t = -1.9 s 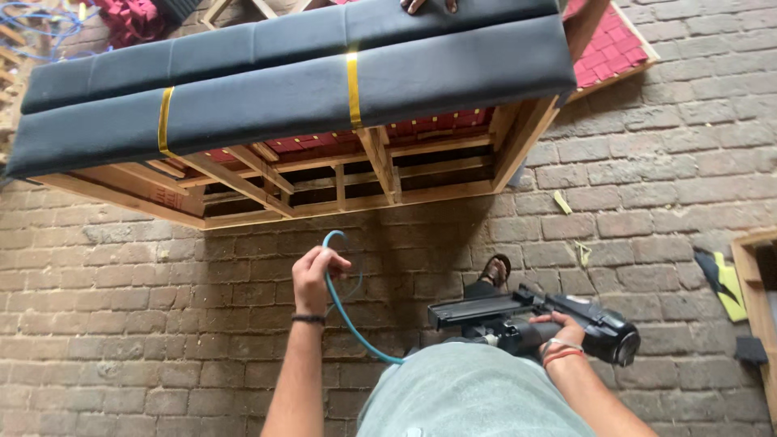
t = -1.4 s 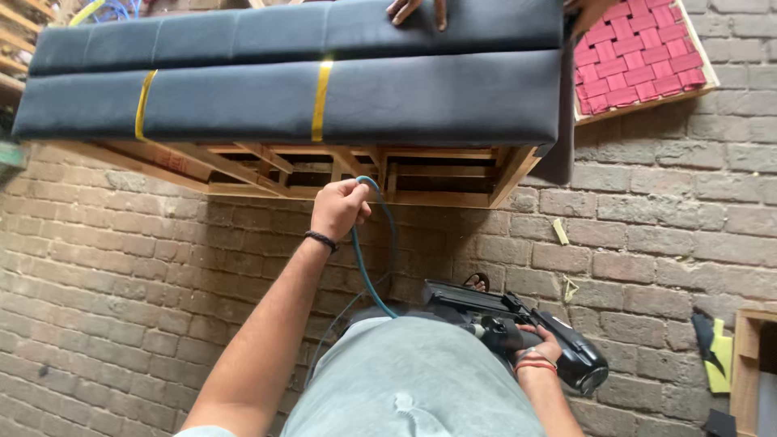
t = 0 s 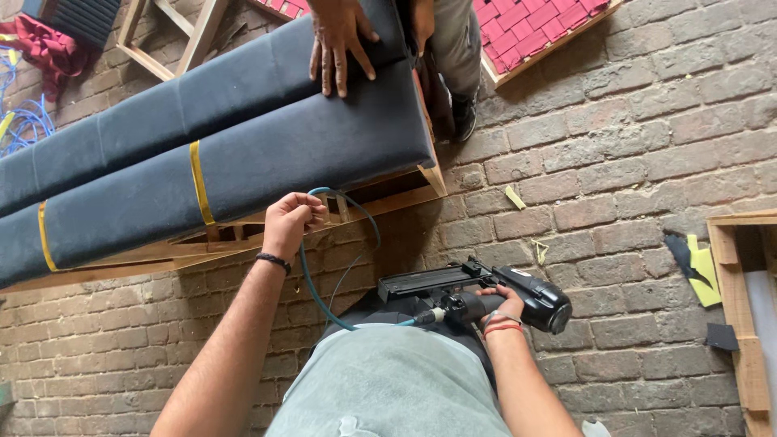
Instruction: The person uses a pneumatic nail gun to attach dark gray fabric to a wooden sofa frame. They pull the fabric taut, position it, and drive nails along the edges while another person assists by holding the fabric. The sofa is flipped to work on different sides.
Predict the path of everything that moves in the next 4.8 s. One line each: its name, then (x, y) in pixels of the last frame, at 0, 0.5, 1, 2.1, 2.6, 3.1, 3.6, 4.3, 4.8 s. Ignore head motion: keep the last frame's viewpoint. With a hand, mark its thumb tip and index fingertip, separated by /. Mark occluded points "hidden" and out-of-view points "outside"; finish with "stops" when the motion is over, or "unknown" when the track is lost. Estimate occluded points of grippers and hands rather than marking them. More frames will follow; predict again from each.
black pneumatic nail gun: (483, 294) (473, 294) (472, 285) (471, 294) (476, 294) (544, 253) (587, 196) (574, 200) (565, 196)
light blue air hose: (303, 265) (302, 261) (303, 242) (301, 235) (311, 234) (353, 211) (400, 220) (405, 252) (403, 255)
left hand: (308, 209)/(317, 203) (309, 207)/(319, 199) (312, 196)/(324, 186) (314, 196)/(327, 186) (325, 193)/(339, 183) (367, 165)/(378, 163) (384, 167)/(391, 161) (382, 206)/(389, 195) (377, 206)/(384, 196)
right hand: (500, 279)/(493, 284) (490, 278)/(484, 284) (488, 269)/(484, 274) (488, 277)/(486, 282) (494, 277)/(486, 283) (562, 234)/(556, 239) (591, 174)/(590, 179) (573, 179)/(572, 184) (563, 176)/(564, 180)

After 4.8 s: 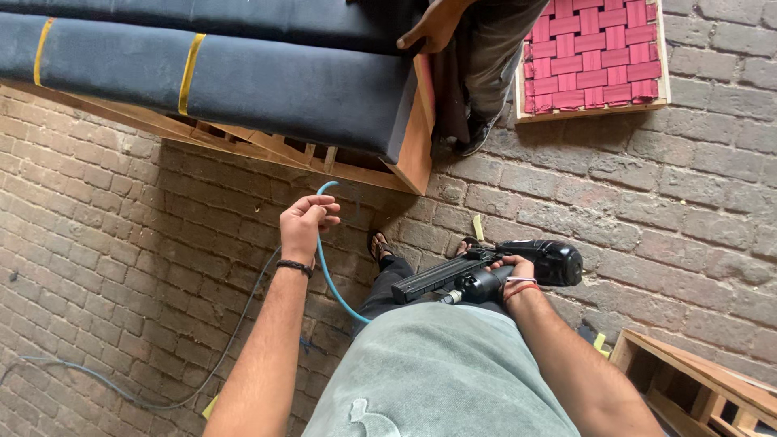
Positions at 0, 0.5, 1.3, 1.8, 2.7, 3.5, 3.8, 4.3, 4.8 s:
black pneumatic nail gun: (495, 268) (492, 265) (490, 260) (487, 235) (495, 236) (457, 256) (415, 262) (390, 259) (400, 202)
light blue air hose: (322, 257) (319, 257) (309, 237) (296, 229) (298, 203) (264, 210) (243, 194) (216, 210) (276, 187)
left hand: (320, 206)/(330, 200) (317, 208)/(326, 201) (307, 189)/(316, 182) (300, 184)/(310, 177) (293, 156)/(303, 148) (256, 166)/(261, 161) (243, 150)/(249, 146) (225, 160)/(231, 159) (303, 153)/(315, 143)
right hand: (503, 251)/(502, 255) (500, 246)/(499, 250) (502, 237)/(498, 241) (500, 219)/(498, 225) (506, 215)/(503, 221) (470, 240)/(465, 246) (426, 253)/(423, 260) (403, 261)/(398, 268) (406, 205)/(402, 207)

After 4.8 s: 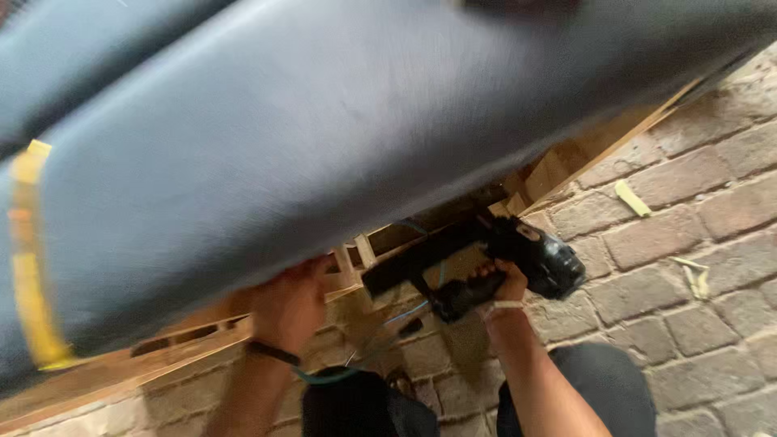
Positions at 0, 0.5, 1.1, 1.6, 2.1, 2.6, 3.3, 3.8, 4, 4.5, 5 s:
black pneumatic nail gun: (488, 259) (463, 205) (465, 207) (441, 212) (452, 253) (561, 411) outside outside outside outside outside
light blue air hose: (310, 376) (300, 318) (302, 322) (302, 326) (311, 350) outside outside outside outside outside outside
left hand: (317, 287)/(327, 259) (284, 244)/(278, 247) (296, 245)/(292, 250) (305, 241)/(299, 244) (321, 249)/(315, 246) (312, 423)/(322, 408) outside outside outside outside outside
right hand: (500, 256)/(497, 263) (482, 209)/(478, 215) (487, 210)/(485, 217) (455, 210)/(454, 214) (471, 244)/(469, 250) (595, 424)/(579, 420) outside outside outside outside outside

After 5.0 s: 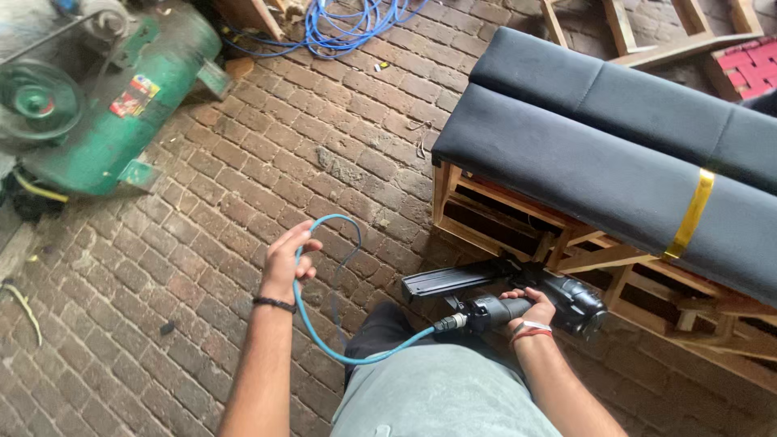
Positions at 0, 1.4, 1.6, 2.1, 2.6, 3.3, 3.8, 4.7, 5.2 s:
black pneumatic nail gun: (512, 293) (460, 333) (460, 334) (467, 333) (476, 303) (504, 248) (500, 237) (499, 230) (497, 228)
light blue air hose: (299, 297) (319, 182) (321, 182) (367, 222) (393, 233) (430, 224) (414, 222) stops
left hand: (304, 236)/(309, 225) (350, 152)/(362, 155) (353, 153)/(364, 156) (423, 203)/(442, 188) (456, 215)/(469, 213) (479, 198)/(481, 194) (470, 183)/(473, 174) (472, 181)/(471, 171) (471, 183)/(467, 177)
right hand: (528, 288)/(526, 293) (477, 336)/(471, 339) (480, 336)/(474, 340) (485, 345)/(479, 347) (488, 311)/(483, 317) (513, 257)/(508, 258) (511, 252)/(507, 253) (511, 243)/(508, 243) (507, 240)/(504, 243)

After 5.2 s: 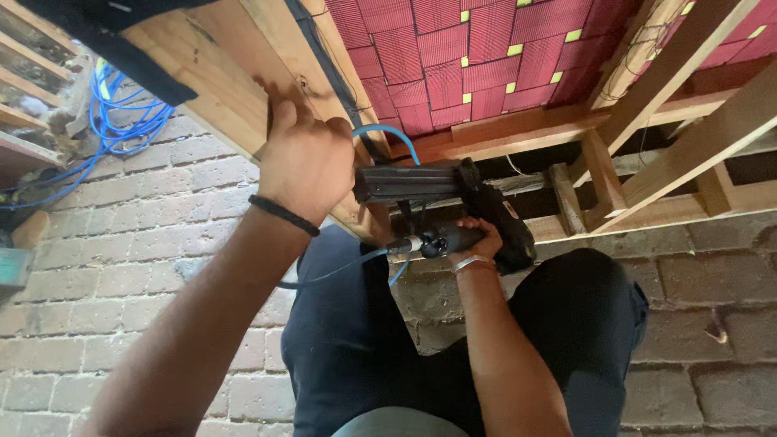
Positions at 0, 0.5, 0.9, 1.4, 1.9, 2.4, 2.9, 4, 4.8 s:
black pneumatic nail gun: (456, 209) (460, 206) (458, 204) (462, 207) (505, 209) (517, 203) (537, 245) outside (759, 187)
light blue air hose: (291, 285) (305, 283) (302, 281) (300, 273) (318, 269) (319, 258) (323, 305) (699, 197) (740, 192)
left hand: (339, 146)/(323, 140) (348, 155)/(334, 152) (348, 151)/(332, 146) (344, 150)/(333, 149) (345, 142)/(334, 138) (348, 140)/(334, 140) (377, 192)/(373, 185) outside outside
right hand: (482, 217)/(481, 224) (485, 216)/(483, 222) (481, 216)/(482, 223) (484, 217)/(485, 224) (533, 219)/(528, 227) (550, 206)/(543, 214) (562, 243)/(562, 252) outside outside

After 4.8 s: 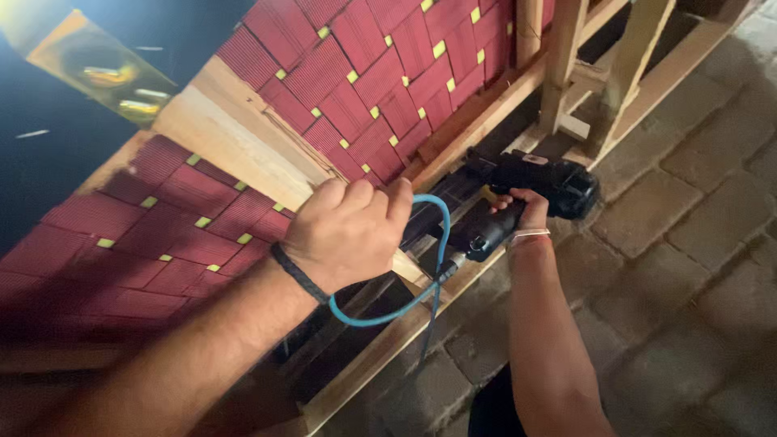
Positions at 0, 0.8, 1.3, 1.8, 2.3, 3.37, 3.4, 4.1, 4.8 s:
black pneumatic nail gun: (504, 194) (588, 206) (693, 235) outside outside hidden hidden hidden hidden
light blue air hose: (342, 317) (356, 296) (375, 305) outside outside outside outside hidden (290, 415)
left hand: (393, 214)/(401, 183) (409, 200)/(413, 173) (436, 185)/(430, 184) (418, 378)/(448, 356) outside outside outside outside (299, 150)/(347, 152)
right hand: (522, 188)/(520, 191) (604, 190)/(593, 187) (699, 212)/(689, 215) outside outside unknown

